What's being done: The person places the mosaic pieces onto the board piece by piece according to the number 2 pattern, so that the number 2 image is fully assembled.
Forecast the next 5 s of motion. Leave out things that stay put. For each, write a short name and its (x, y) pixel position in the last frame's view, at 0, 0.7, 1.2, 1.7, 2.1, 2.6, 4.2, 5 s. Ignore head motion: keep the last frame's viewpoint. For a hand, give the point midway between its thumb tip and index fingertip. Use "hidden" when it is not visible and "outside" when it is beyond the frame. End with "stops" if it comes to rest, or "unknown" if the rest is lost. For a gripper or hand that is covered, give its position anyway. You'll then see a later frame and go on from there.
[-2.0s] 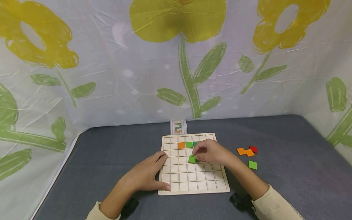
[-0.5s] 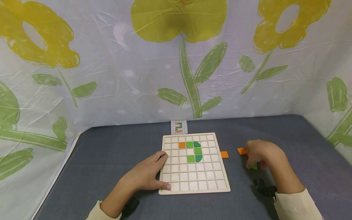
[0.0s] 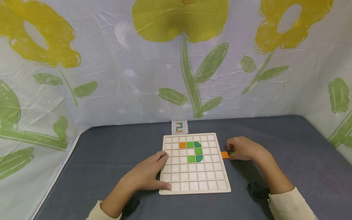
red quarter-circle tile: hidden (251, 146) (248, 145) (245, 144) (236, 145) (212, 145) (183, 160) (184, 160)
right hand: (227, 155) (248, 148) (244, 144) (240, 142) (232, 144) (211, 144) (181, 158) unknown

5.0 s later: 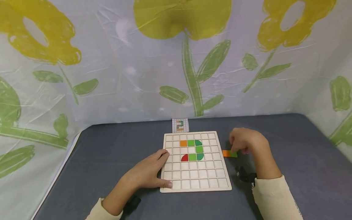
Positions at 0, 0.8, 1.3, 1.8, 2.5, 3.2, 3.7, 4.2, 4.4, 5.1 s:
light green square tile: (231, 148) (228, 144) (227, 139) (227, 138) (219, 145) (193, 157) (184, 165) stops
orange square tile: (226, 153) (223, 144) (222, 139) stops

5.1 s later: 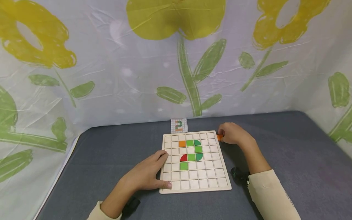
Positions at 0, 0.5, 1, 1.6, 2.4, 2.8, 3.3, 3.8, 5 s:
orange square tile: (220, 137) (220, 137) (223, 139) (206, 150) (186, 171) (184, 174) stops
right hand: (216, 138) (218, 139) (221, 141) (206, 152) (186, 171) (183, 173) (188, 161) (224, 131) (224, 136)

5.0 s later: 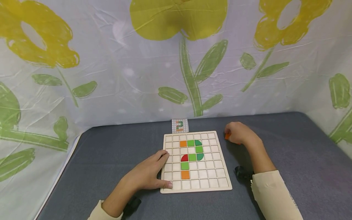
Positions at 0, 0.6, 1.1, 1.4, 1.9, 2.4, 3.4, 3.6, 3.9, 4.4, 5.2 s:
orange square tile: (227, 136) (215, 143) (206, 150) (201, 157) (192, 172) (194, 174) stops
orange square tile: (238, 139) (238, 139) (238, 139) (238, 139) (238, 139) (238, 139) hidden hidden hidden hidden (228, 146)
right hand: (224, 136) (212, 146) (203, 152) (198, 159) (191, 169) (190, 167) (213, 146) (229, 140) (235, 137) (232, 140) (225, 142)

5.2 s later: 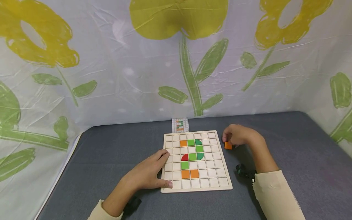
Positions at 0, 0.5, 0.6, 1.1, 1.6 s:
orange square tile: (228, 145) (224, 147) (220, 150) (205, 165) hidden
right hand: (225, 142) (221, 145) (218, 146) (202, 161) unknown

